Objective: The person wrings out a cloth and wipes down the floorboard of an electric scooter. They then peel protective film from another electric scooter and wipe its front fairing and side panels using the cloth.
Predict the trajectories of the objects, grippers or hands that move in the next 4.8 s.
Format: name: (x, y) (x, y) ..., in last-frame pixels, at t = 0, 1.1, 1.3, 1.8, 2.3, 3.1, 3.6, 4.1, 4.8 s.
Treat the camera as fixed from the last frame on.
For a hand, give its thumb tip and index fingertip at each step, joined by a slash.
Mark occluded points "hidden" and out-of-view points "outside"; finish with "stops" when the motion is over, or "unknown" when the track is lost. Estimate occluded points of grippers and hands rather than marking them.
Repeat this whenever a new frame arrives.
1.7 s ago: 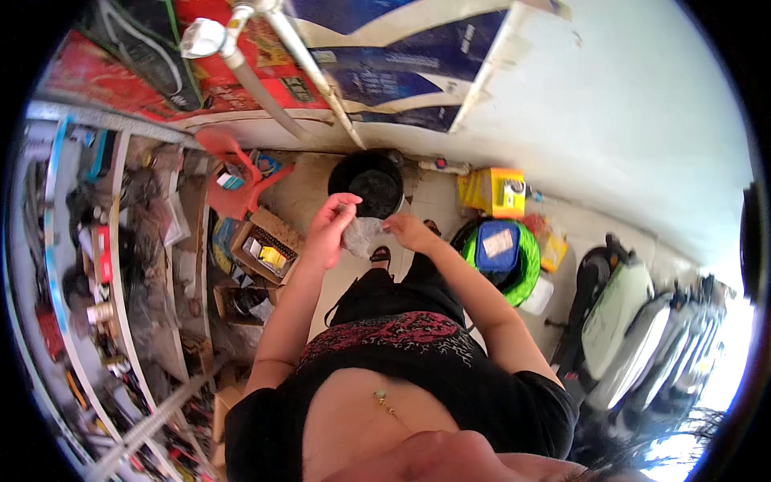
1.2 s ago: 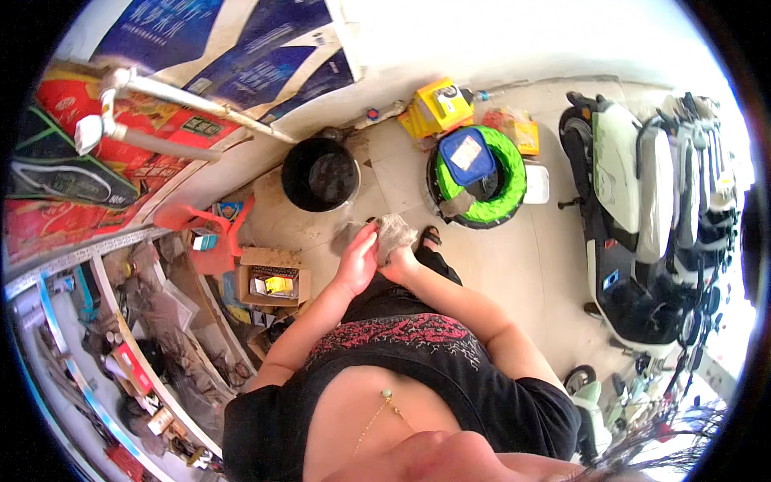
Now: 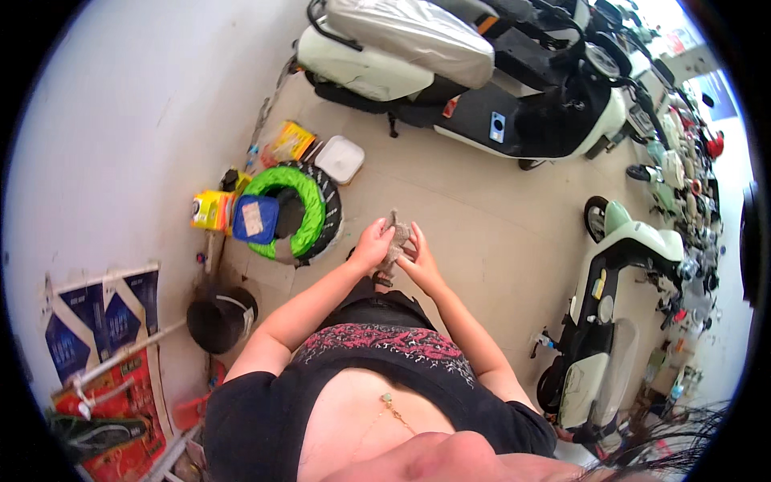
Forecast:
gray-brown cloth: (396, 239) (510, 147) (477, 125) (501, 127) (509, 127) (480, 132) (423, 161) (475, 119) (469, 105)
left hand: (391, 224)/(395, 223) (525, 120)/(530, 124) (476, 77)/(483, 81) (499, 105)/(496, 108) (497, 106)/(493, 110) (479, 127)/(471, 132) (430, 158)/(418, 161) (479, 149)/(468, 138) (492, 195)/(486, 191)
right hand: (396, 257)/(417, 223) (497, 171)/(497, 136) (489, 180)/(476, 167) (511, 117)/(489, 121) (520, 135)/(511, 137) (525, 127)/(515, 135) (519, 172)/(516, 181) (473, 112)/(476, 110) (462, 104)/(462, 96)

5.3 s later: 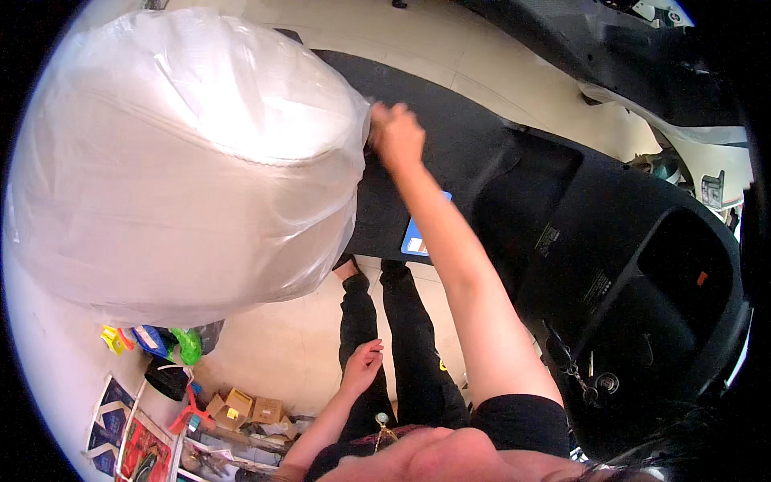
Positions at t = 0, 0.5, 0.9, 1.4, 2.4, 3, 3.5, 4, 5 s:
gray-brown cloth: (375, 124) (376, 160) (367, 226) (328, 352) (304, 365) (263, 394) (238, 395) (252, 386) (271, 389)
blue smartphone: (424, 227) (424, 227) (424, 227) (430, 217) (459, 356) (450, 362) (481, 391) (473, 394) hidden
left hand: (381, 357)/(379, 343) (370, 355)/(368, 342) (350, 326)/(346, 315) (324, 346)/(325, 340) (301, 361)/(302, 356) (261, 390)/(263, 383) (236, 395)/(228, 385) (254, 389)/(245, 371) (272, 386)/(264, 374)
right hand: (382, 125)/(381, 110) (383, 164)/(385, 147) (366, 229)/(367, 215) (416, 224)/(445, 206) (450, 358)/(446, 347) (437, 349)/(433, 337) (468, 377)/(456, 377) (461, 374)/(454, 379) (455, 318)/(459, 306)

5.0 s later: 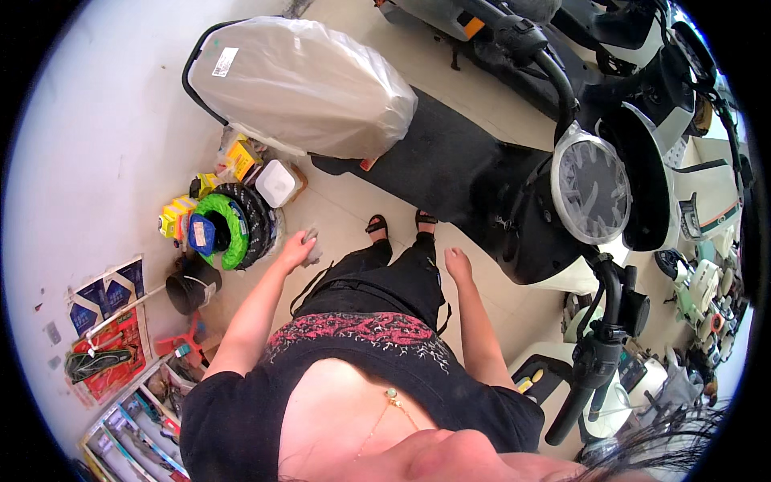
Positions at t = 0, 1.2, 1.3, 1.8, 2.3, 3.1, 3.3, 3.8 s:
gray-brown cloth: (310, 248) (425, 135) (432, 128) (439, 92) (472, 141) (433, 141) (438, 138) (432, 109)
left hand: (314, 241)/(310, 238) (371, 273)/(376, 274) (367, 272)/(372, 273) (375, 266)/(379, 268) (371, 261)/(376, 262) (375, 256)/(380, 256) stops
right hand: (444, 249)/(449, 251) (401, 177)/(395, 172) (426, 136)/(425, 130) (432, 102)/(432, 91) (467, 145)/(473, 135) (423, 151)/(430, 135) (431, 147)/(430, 133) (434, 113)/(435, 102)

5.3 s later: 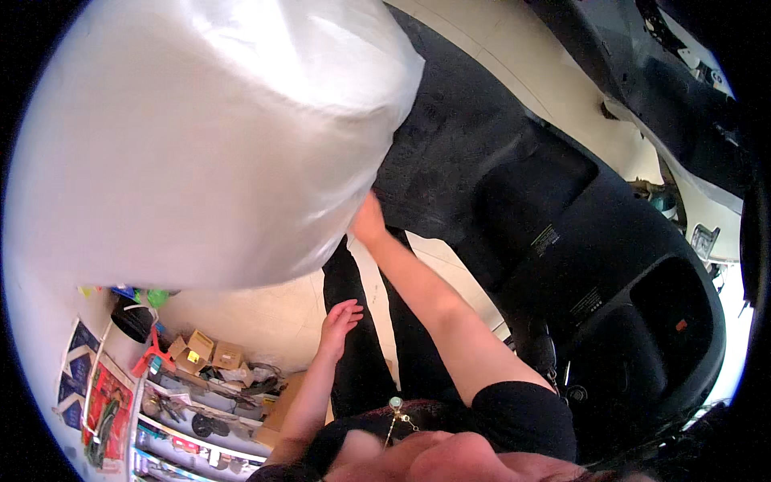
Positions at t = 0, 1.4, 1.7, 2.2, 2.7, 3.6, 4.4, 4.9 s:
gray-brown cloth: hidden (439, 107) (327, 245) (374, 172) (344, 204) (370, 237) hidden hidden
left hand: (350, 304)/(357, 299) (350, 328)/(355, 321) (373, 331)/(379, 323) (367, 323)/(373, 315) (357, 327)/(362, 320) (391, 336)/(395, 328) (376, 337)/(378, 330) (373, 330)/(375, 323)
right hand: (351, 186)/(347, 169) (427, 122)/(430, 102) (339, 235)/(327, 223) (384, 170)/(379, 149) (361, 189)/(348, 177) (387, 224)/(379, 209) (436, 147)/(438, 136) (480, 122)/(486, 112)

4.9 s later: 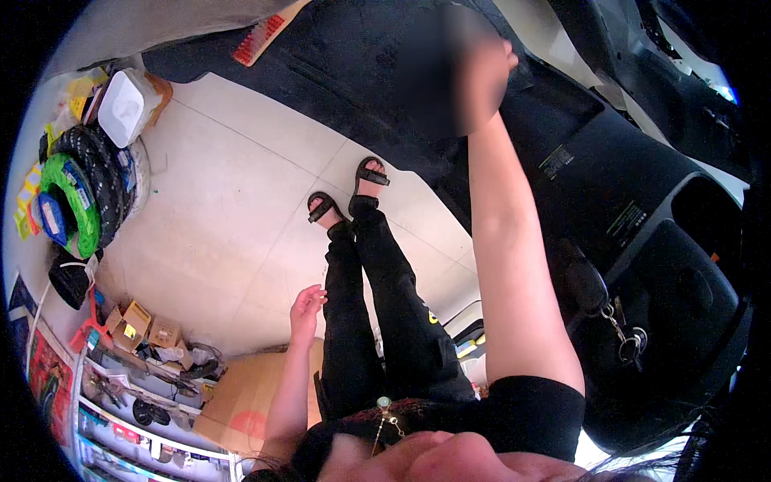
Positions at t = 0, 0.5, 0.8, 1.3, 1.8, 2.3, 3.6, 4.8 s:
gray-brown cloth: hidden (444, 95) (389, 133) (387, 165) (404, 160) (433, 157) (489, 50) (546, 105)
left hand: (319, 294)/(322, 287) (322, 298)/(324, 289) (322, 304)/(325, 295) (324, 305)/(329, 297) (323, 305)/(326, 297) (323, 305)/(327, 297) (324, 284)/(328, 277) (304, 300)/(308, 290)
right hand: (470, 50)/(477, 42) (445, 103)/(454, 99) (412, 131)/(422, 124) (403, 163)/(392, 148) (401, 173)/(394, 158) (441, 164)/(440, 157) (496, 60)/(504, 56) (523, 104)/(531, 103)

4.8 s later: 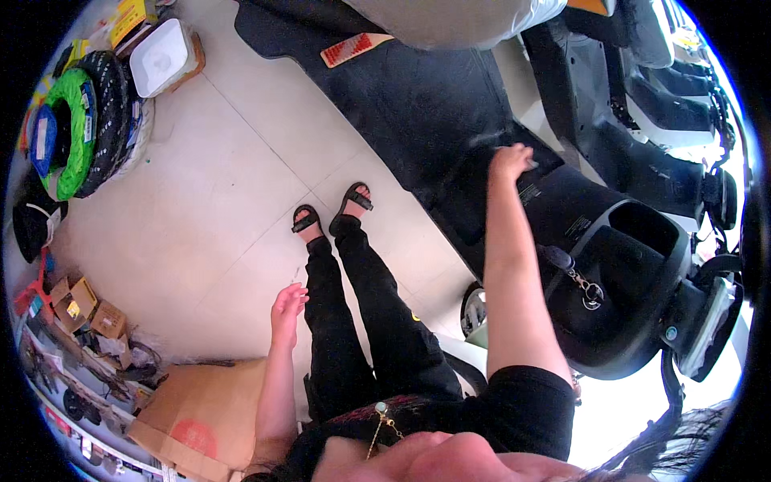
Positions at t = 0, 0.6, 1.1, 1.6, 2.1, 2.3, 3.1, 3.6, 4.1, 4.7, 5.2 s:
gray-brown cloth: (520, 157) (449, 233) (354, 339) (445, 341) (547, 345) (593, 351) (650, 251) (628, 330) (634, 187) (627, 189) (635, 243)
left hand: (298, 292)/(301, 285) (275, 315)/(278, 303) (351, 345)/(347, 321) (425, 350)/(428, 337) (520, 393)/(529, 381) (500, 394)/(507, 382) (522, 360)/(520, 348) (518, 364)/(514, 353) (506, 363)/(503, 353) (492, 372)/(486, 363) (501, 364)/(494, 354)
right hand: (503, 154)/(508, 154) (451, 237)/(449, 233) (367, 349)/(356, 320) (470, 328)/(464, 319) (561, 344)/(557, 332) (589, 358)/(596, 347) (647, 262)/(652, 244) (609, 340)/(628, 341) (645, 184)/(636, 168) (628, 203)/(621, 177) (643, 245)/(640, 229)

